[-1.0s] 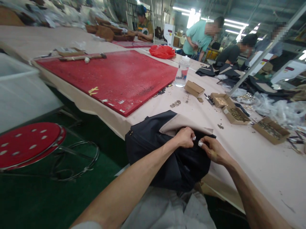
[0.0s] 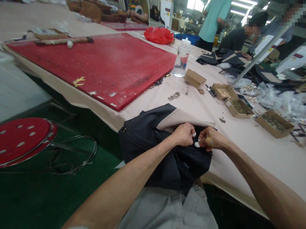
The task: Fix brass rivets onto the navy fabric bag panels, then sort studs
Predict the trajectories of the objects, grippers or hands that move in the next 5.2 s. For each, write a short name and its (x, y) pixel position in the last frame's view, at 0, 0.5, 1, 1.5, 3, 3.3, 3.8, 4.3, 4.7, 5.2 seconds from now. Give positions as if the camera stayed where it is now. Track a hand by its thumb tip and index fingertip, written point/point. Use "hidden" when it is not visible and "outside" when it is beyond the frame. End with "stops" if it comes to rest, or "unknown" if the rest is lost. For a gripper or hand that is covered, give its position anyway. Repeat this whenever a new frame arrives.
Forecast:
navy fabric bag with beige flap: (165, 149) (165, 147) (167, 151) (168, 152) (168, 152) (170, 157) (172, 156) (171, 156) (170, 157) (172, 160)
left hand: (191, 142)/(194, 138) (190, 142)/(195, 136) (188, 141)/(189, 138) (188, 139)/(188, 137) (189, 151)/(189, 147) (195, 141)/(193, 140) (195, 141)/(193, 140) (196, 141)/(194, 140) (196, 138)/(192, 138) (200, 140)/(196, 138)
right hand: (199, 145)/(201, 143) (198, 145)/(201, 142) (207, 152)/(205, 148) (221, 148)/(215, 144) unknown

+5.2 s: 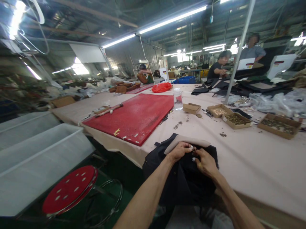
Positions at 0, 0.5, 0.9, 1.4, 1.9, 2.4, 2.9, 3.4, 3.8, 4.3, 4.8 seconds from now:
navy fabric bag with beige flap: (181, 170) (181, 171) (184, 169) (177, 161) (179, 157) (182, 165) (183, 169) stops
left hand: (195, 150)/(194, 151) (195, 153)/(194, 153) (196, 155)/(196, 155) (195, 152)/(196, 152) (198, 150)/(198, 152) (202, 151)/(200, 152) (202, 158)/(201, 158) (201, 159)/(200, 159) stops
right hand: (197, 159)/(195, 156) (198, 157)/(196, 156) (200, 156)/(197, 155) (203, 150)/(199, 148) (201, 151)/(200, 150) (203, 157)/(201, 158) (207, 161)/(205, 159) (208, 162)/(206, 159) (209, 163)/(207, 159) (208, 163)/(207, 159) (206, 162)/(206, 158)

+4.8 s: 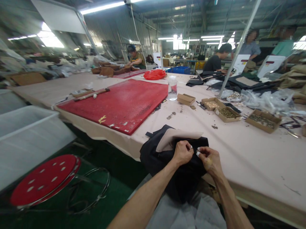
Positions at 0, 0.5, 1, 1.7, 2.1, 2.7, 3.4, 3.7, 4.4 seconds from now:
left hand: (192, 149)/(192, 150) (192, 149)/(191, 150) (193, 150)/(192, 150) (192, 151)/(193, 150) (193, 151)/(193, 150) (188, 145)/(189, 143) (186, 143)/(186, 138) (184, 147)/(185, 145) (185, 148)/(184, 146)
right hand: (198, 153)/(198, 150) (201, 153)/(202, 150) (198, 153)/(199, 150) (196, 153)/(195, 151) (196, 150)/(197, 151) (194, 148)/(191, 146) (191, 150)/(190, 146) stops

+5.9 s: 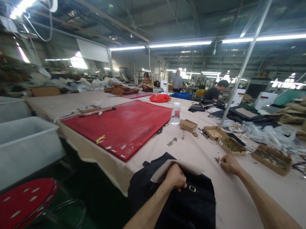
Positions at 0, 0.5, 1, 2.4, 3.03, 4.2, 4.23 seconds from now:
navy fabric bag with beige flap: (173, 196) (176, 210) (176, 209) (164, 172) (171, 183) (203, 153) (199, 156)
left hand: (185, 188)/(184, 182) (189, 190)/(189, 186) (188, 190)/(189, 187) (179, 179)/(180, 174) (187, 160)/(185, 170) (222, 170)/(210, 153) (225, 181)/(211, 161)
right hand: (222, 164)/(225, 167) (204, 187)/(203, 186) (194, 190)/(192, 190) (189, 181)/(188, 175) (204, 186)/(205, 179) (239, 154)/(234, 153) (237, 153)/(232, 152)

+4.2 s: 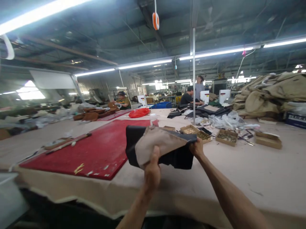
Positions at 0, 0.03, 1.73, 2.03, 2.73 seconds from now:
navy fabric bag with beige flap: (161, 148) (161, 151) (169, 165) (168, 172) (163, 171)
left hand: (158, 151)/(159, 145) (166, 157)/(163, 151) (167, 173)/(169, 159) unknown
right hand: (190, 142)/(189, 143) (190, 142)/(188, 142) (187, 175)/(182, 169) (192, 182)/(186, 173) (184, 180)/(178, 170)

